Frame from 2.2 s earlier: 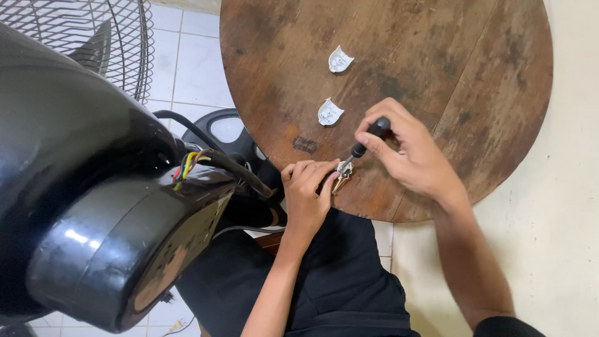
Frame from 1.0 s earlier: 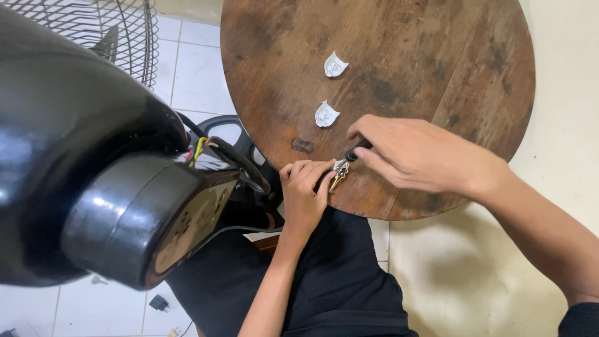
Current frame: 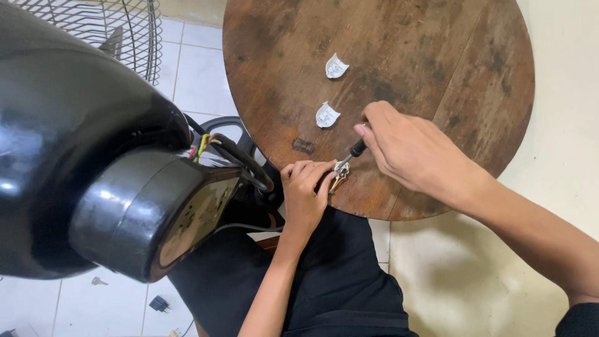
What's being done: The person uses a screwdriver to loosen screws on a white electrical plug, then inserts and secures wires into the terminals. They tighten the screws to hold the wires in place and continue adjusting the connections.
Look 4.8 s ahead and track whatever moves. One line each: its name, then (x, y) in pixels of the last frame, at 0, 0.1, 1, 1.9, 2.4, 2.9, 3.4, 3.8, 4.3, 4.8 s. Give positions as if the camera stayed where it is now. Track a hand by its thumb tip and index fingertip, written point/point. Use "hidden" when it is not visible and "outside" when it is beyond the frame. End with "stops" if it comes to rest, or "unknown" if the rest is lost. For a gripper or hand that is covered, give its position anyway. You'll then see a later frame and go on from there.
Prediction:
black-handled screwdriver: (359, 147) (362, 147) (359, 145) (358, 140) (361, 139) (359, 138) (359, 138) (374, 133) (368, 157) (366, 157)
right hand: (360, 133)/(371, 125) (363, 133)/(382, 131) (345, 150)/(356, 135) (376, 123)/(350, 115) (373, 131)/(355, 113) (362, 130)/(371, 118) (352, 133)/(364, 126) (385, 123)/(375, 110) (339, 168)/(346, 161) (344, 175)/(349, 165)

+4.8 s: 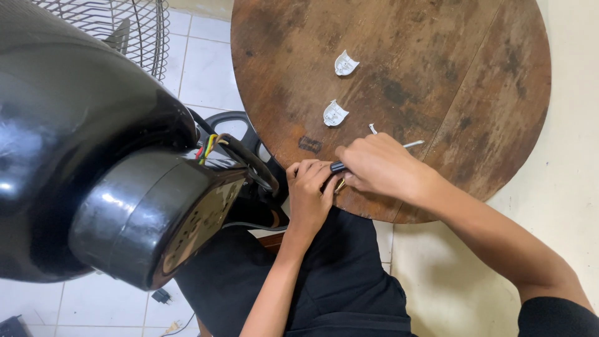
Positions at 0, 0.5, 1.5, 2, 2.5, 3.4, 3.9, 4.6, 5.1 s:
black-handled screwdriver: (372, 157) (369, 156) (374, 174) (376, 176) (383, 175) (407, 139) stops
white two-pin plug core: (345, 172) (344, 171) (348, 169) (353, 172) (352, 172) (352, 173) (350, 186) (358, 200) (363, 196)
black power cord: (335, 192) (335, 192) (338, 187) (333, 190) (331, 190) (328, 189) (321, 210) (331, 225) (336, 215)
left hand: (339, 176)/(338, 168) (340, 175)/(337, 168) (337, 171)/(338, 163) (349, 182)/(347, 173) (345, 176)/(341, 174) (342, 174)/(337, 175) (340, 193)/(337, 194) (350, 211)/(348, 205) (352, 209)/(349, 201)
right hand: (349, 175)/(355, 165) (348, 177)/(359, 164) (354, 183)/(359, 171) (355, 184)/(358, 173) (361, 181)/(365, 170) (388, 140)/(388, 130) (356, 198)/(353, 170) (373, 205)/(359, 183) (380, 199)/(365, 185)

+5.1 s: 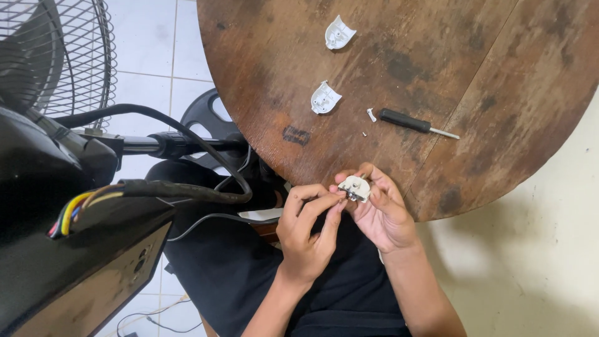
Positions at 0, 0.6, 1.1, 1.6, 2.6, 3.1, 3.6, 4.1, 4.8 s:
white two-pin plug core: (355, 188) (358, 194) (364, 215) (372, 210) (360, 208) (371, 218) (371, 228) (367, 236) (392, 220)
black power cord: (323, 211) (324, 217) (326, 219) (331, 227) (323, 222) (324, 228) (318, 237) (301, 247) (316, 237)
left hand: (342, 203)/(338, 195) (344, 205)/(338, 196) (338, 214)/(337, 207) (349, 227)/(342, 216) (343, 215)/(334, 207) (324, 217)/(325, 211) (313, 224)/(320, 227) (330, 248)/(321, 239) (284, 232)/(286, 228)
right hand: (374, 191)/(359, 174) (378, 198)/(366, 182) (375, 226)/(381, 203) (393, 211)/(378, 190) (337, 230)/(350, 190) (342, 225)/(363, 204) (340, 233)/(362, 212) (335, 242)/(358, 219) (360, 222)/(385, 203)

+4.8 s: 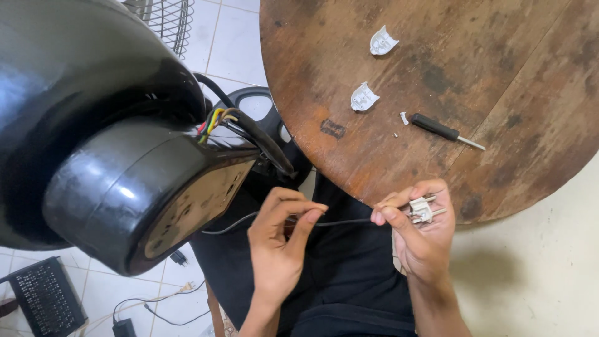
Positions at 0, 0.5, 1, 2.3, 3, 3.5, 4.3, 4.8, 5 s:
white two-pin plug core: (420, 210) (415, 209) (403, 211) (395, 218) (395, 222) (395, 205) (393, 213) (388, 241) (393, 222)
black power cord: (344, 222) (350, 221) (336, 223) (347, 225) (347, 218) (350, 223) (342, 232) (348, 237) (353, 232)
left hand: (318, 212)/(320, 209) (340, 218)/(332, 210) (356, 228)/(356, 208) (337, 223)/(333, 209) (343, 212)/(338, 211) (339, 200)/(343, 215) (345, 215)/(342, 209) (339, 236)/(344, 246) (342, 229)/(352, 228)
right hand: (388, 210)/(414, 194) (384, 213)/(406, 194) (374, 215)/(395, 197) (367, 220)/(382, 204) (363, 217)/(374, 205) (369, 207)/(382, 192) (365, 219)/(377, 203) (355, 239)/(365, 226) (364, 223)/(377, 206)

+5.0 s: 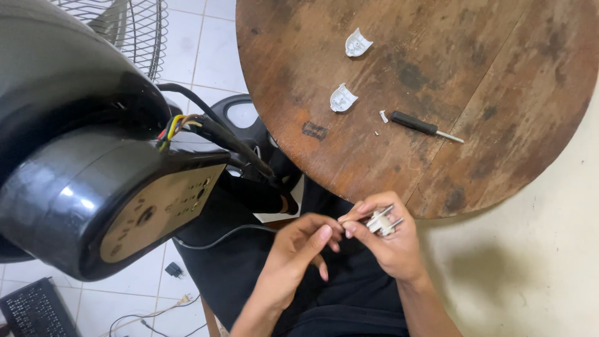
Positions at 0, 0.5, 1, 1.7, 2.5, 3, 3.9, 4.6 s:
white two-pin plug core: (380, 223) (381, 210) (371, 213) (384, 225) (387, 229) (383, 231) (394, 220) (438, 157)
black power cord: (341, 234) (340, 236) (334, 244) (337, 236) (338, 239) (338, 238) (340, 231) (393, 174)
left hand: (328, 232)/(339, 231) (328, 228)/(340, 218) (332, 222)/(334, 216) (331, 242)/(326, 225) (332, 234)/(325, 231) (332, 236)/(329, 227) (331, 205)/(331, 191) (388, 170)/(384, 156)
right hand: (352, 225)/(363, 208) (356, 218)/(363, 200) (351, 229)/(353, 207) (355, 231)/(368, 212) (356, 236)/(371, 215) (351, 237)/(368, 218) (365, 224)/(384, 207) (417, 153)/(431, 141)

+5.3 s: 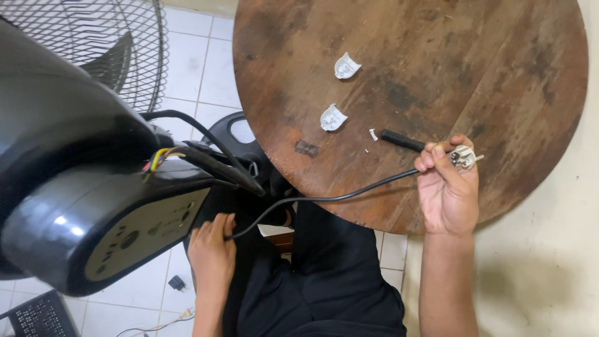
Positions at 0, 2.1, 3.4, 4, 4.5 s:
white two-pin plug core: (463, 157) (408, 149) (356, 151) (342, 162) (341, 182)
black power cord: (342, 198) (334, 245) (343, 192) (336, 230) (343, 266)
right hand: (442, 152)/(455, 139) (389, 149)/(398, 135) (359, 169)/(358, 151) (345, 198)/(345, 192) (350, 211)/(349, 213)

